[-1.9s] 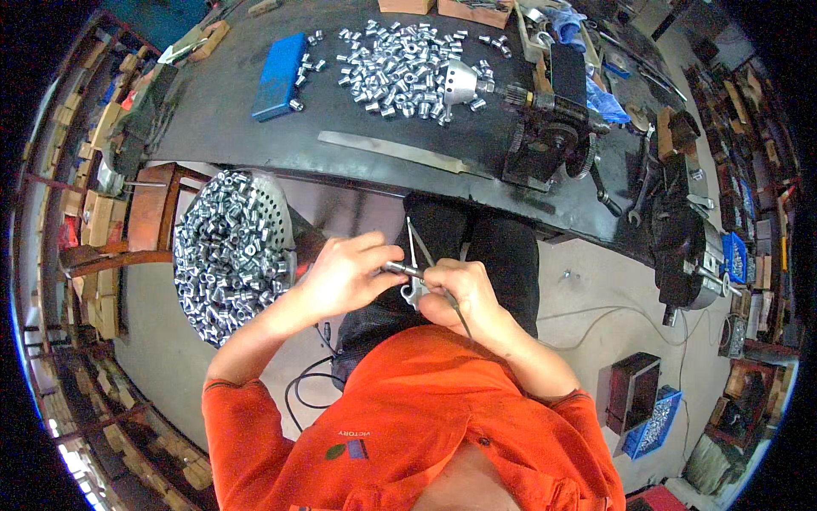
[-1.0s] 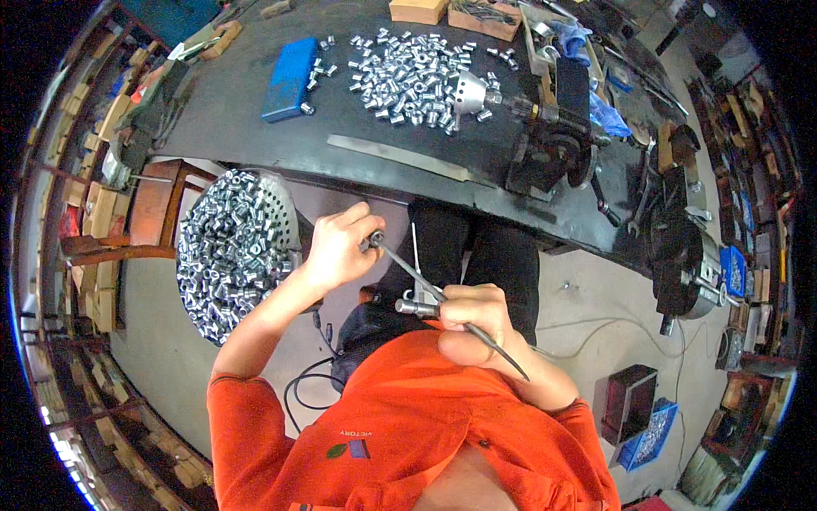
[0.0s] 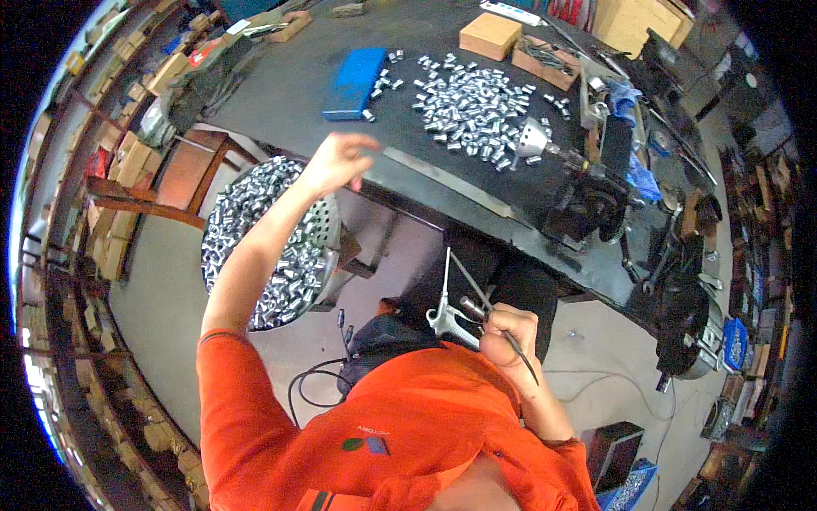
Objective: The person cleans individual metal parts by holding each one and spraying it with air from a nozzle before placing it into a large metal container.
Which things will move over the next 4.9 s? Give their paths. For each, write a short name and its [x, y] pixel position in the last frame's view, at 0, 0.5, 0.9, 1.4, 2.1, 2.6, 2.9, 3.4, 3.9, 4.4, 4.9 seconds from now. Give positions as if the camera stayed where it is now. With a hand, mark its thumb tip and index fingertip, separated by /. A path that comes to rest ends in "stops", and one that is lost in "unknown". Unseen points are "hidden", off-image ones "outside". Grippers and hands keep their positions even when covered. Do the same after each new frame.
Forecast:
thin round metal file: [494, 314] [488, 321] [491, 322] [479, 320] [471, 317] [481, 338] [467, 329] [517, 313] [497, 320] [501, 322] [488, 325]
metal plug gauge: [475, 309] [465, 314] [466, 312] [447, 302] [447, 297] [450, 333] [429, 312] [496, 301] [478, 310] [478, 312] [458, 310]
small silver metal fitting: hidden hidden hidden [412, 281] [430, 282] [406, 259] [419, 279] [453, 151] hidden hidden hidden
small silver metal fitting: hidden hidden hidden hidden hidden hidden hidden hidden hidden [320, 203] [425, 301]
left hand: [370, 163]/[377, 147] [308, 231]/[299, 223] [312, 213]/[303, 207] [407, 253]/[420, 289] [437, 289]/[439, 284] [408, 267]/[415, 250] [415, 284]/[427, 264] [453, 156]/[458, 140] [317, 213]/[317, 197] [321, 212]/[323, 200] [414, 285]/[433, 304]
right hand: [483, 335]/[500, 335] [474, 341]/[494, 338] [478, 338]/[495, 338] [461, 338]/[479, 330] [454, 326]/[469, 323] [461, 372]/[492, 355] [446, 347]/[468, 338] [504, 326]/[519, 332] [485, 337]/[502, 337] [485, 341]/[504, 341] [470, 344]/[490, 340]

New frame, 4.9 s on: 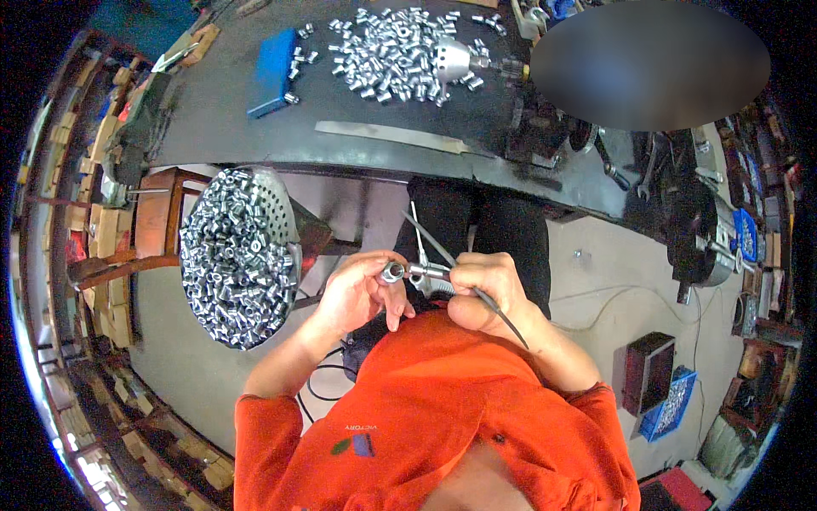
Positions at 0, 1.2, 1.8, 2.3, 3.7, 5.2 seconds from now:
thin round metal file: [468, 280] [455, 280] [473, 296] [443, 275] [482, 262] [458, 277]
metal plug gauge: [430, 271] [423, 270] [439, 302] [395, 262] [456, 255] [416, 265]
small silver metal fitting: [393, 271] [398, 262] [365, 231] [394, 236] hidden hidden
left hand: [376, 257]/[403, 271] [401, 273]/[407, 258] [370, 236]/[371, 217] [396, 248]/[398, 224] [263, 224]/[265, 218] [356, 243]/[379, 248]
right hand: [454, 305]/[474, 296] [438, 297]/[456, 294] [463, 337]/[497, 316] [418, 294]/[441, 284] [474, 281]/[490, 278] [440, 300]/[459, 288]

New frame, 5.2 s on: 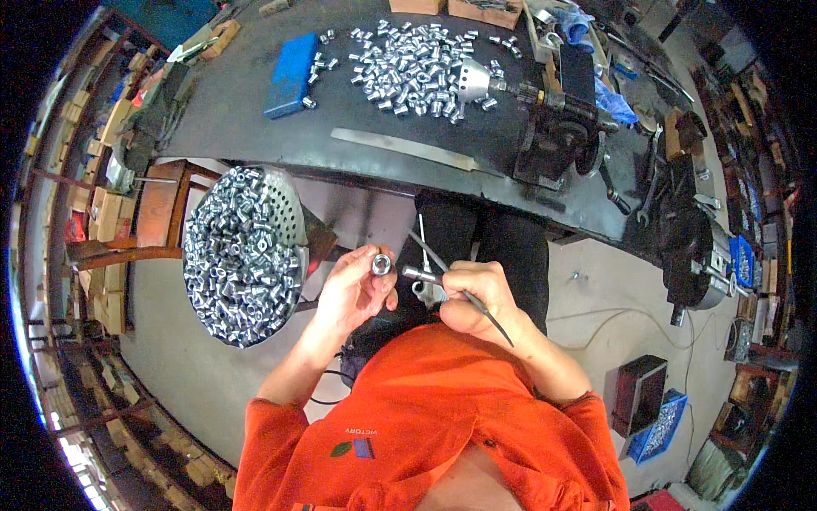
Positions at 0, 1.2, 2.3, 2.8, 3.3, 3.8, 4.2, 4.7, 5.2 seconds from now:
thin round metal file: [462, 289] [462, 311] [488, 276] [491, 278] [470, 281] [453, 275] [463, 275] [466, 298] [467, 272]
metal plug gauge: [423, 275] [425, 308] [464, 271] [466, 272] [435, 272] [424, 267] [435, 266] [431, 299] [428, 261]
small silver metal fitting: [380, 264] [378, 243] hidden hidden hidden hidden hidden hidden hidden
small silver metal fitting: hidden hidden hidden [271, 206] [376, 246] [405, 265] [410, 256] [383, 229] [410, 213]
left hand: [365, 250]/[387, 256] [382, 250]/[382, 233] [279, 177]/[284, 162] [273, 212]/[267, 208] [374, 259]/[381, 244] [399, 274]/[411, 256] [417, 270]/[423, 255] [386, 239]/[387, 219] [411, 223]/[415, 204]
right hand: [444, 309]/[463, 299] [448, 342]/[477, 324] [482, 293]/[496, 296] [480, 296]/[497, 296] [450, 305]/[475, 295] [441, 297]/[449, 290] [449, 295]/[461, 289] [450, 332]/[483, 313] [449, 290]/[466, 285]

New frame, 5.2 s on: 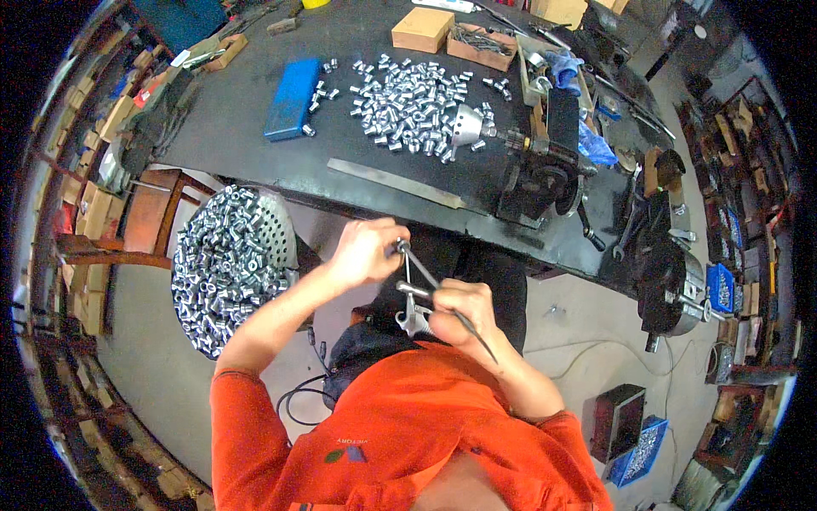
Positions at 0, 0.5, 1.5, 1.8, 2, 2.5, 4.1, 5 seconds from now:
thin round metal file: [451, 303] [480, 300] [467, 305] [466, 304] [467, 307] [444, 316] [432, 321] [461, 313]
metal plug gauge: [415, 291] [456, 290] [443, 296] [441, 295] [439, 297] [408, 305] [388, 310] [435, 312]
small silver metal fitting: hidden hidden hidden hidden [261, 229] [372, 286] [381, 281] hidden
left hand: [399, 254]/[404, 237] [384, 112]/[378, 99] [257, 245]/[261, 240] [259, 242]/[262, 239] [263, 237]/[262, 228] [370, 298]/[375, 283] [381, 287]/[384, 270] [280, 201]/[289, 187]
right hand: [433, 319]/[450, 315] [467, 316]/[483, 319] [457, 321]/[470, 322] [456, 322]/[470, 322] [455, 323]/[470, 323] [429, 335]/[442, 330] [414, 339]/[434, 328] [456, 329]/[470, 331]

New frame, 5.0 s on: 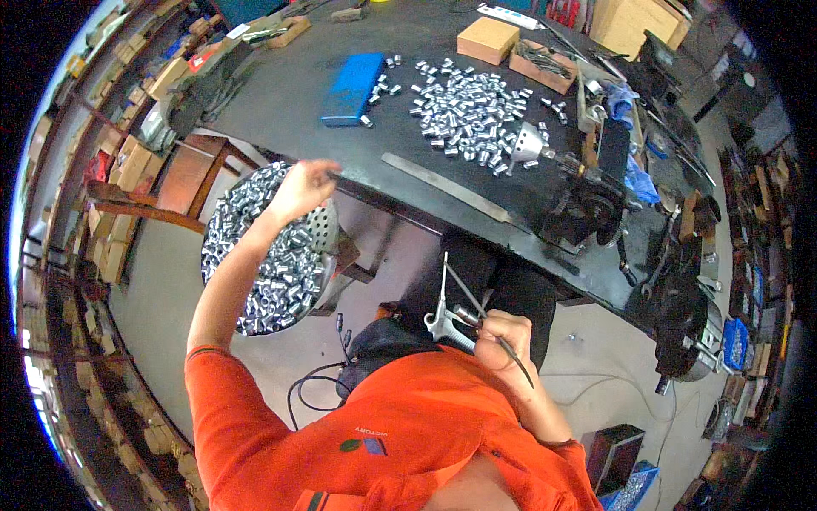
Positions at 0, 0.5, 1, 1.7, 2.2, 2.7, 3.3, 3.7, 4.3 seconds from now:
thin round metal file: [492, 323] [492, 326] [485, 326] [465, 319] [486, 313] [476, 328] [512, 300] [502, 307] [497, 310]
metal plug gauge: [467, 318] [467, 318] [461, 318] [437, 303] [459, 296] [440, 317] [489, 286] [481, 297] [475, 300]
small silver metal fitting: hidden [315, 226] [323, 216] [416, 290] [412, 263] [412, 267] [468, 131] hidden hidden
left hand: [329, 185]/[339, 174] [311, 235]/[313, 226] [323, 225]/[326, 211] [411, 299]/[422, 286] [421, 274]/[425, 258] [408, 274]/[417, 257] [469, 143]/[467, 120] [333, 202]/[333, 187] [309, 215]/[302, 214]
right hand: [484, 338]/[498, 342] [486, 341]/[498, 344] [470, 345]/[489, 343] [447, 332]/[459, 327] [467, 331]/[485, 327] [455, 349]/[481, 341] [496, 316]/[514, 319] [490, 325]/[507, 326] [485, 327]/[500, 327]

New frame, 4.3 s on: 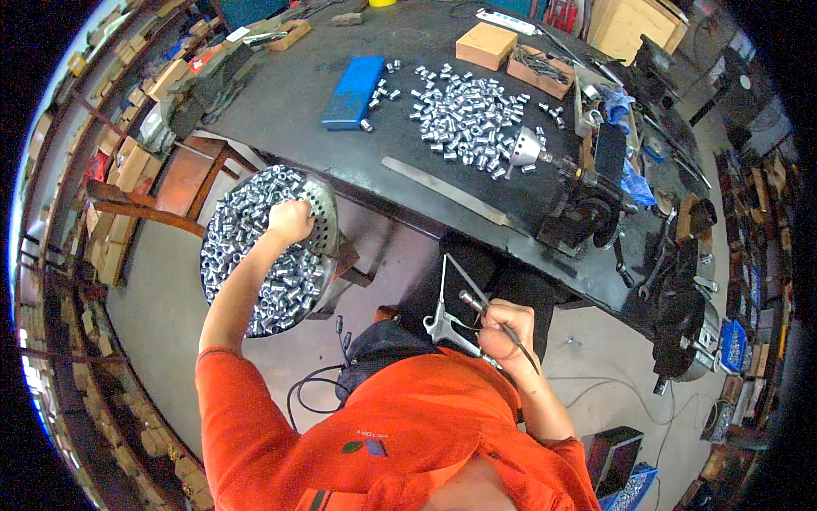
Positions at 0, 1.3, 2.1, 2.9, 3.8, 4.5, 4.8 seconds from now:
thin round metal file: [495, 313] [472, 317] [479, 330] [498, 323] [486, 326] [482, 316] [466, 318]
metal plug gauge: [474, 303] [449, 301] [440, 314] [473, 315] [461, 318] [452, 304] [443, 305]
left hand: [308, 218]/[301, 217] [434, 300]/[441, 286] [419, 280]/[427, 264] [440, 118]/[438, 106] [303, 209]/[297, 198] [412, 266]/[423, 293] [431, 293]/[432, 294]
right hand: [483, 329]/[498, 330] [455, 330]/[464, 327] [457, 350]/[483, 340] [482, 341]/[500, 343] [472, 345]/[489, 341] [463, 340]/[478, 334] [451, 335]/[461, 329]

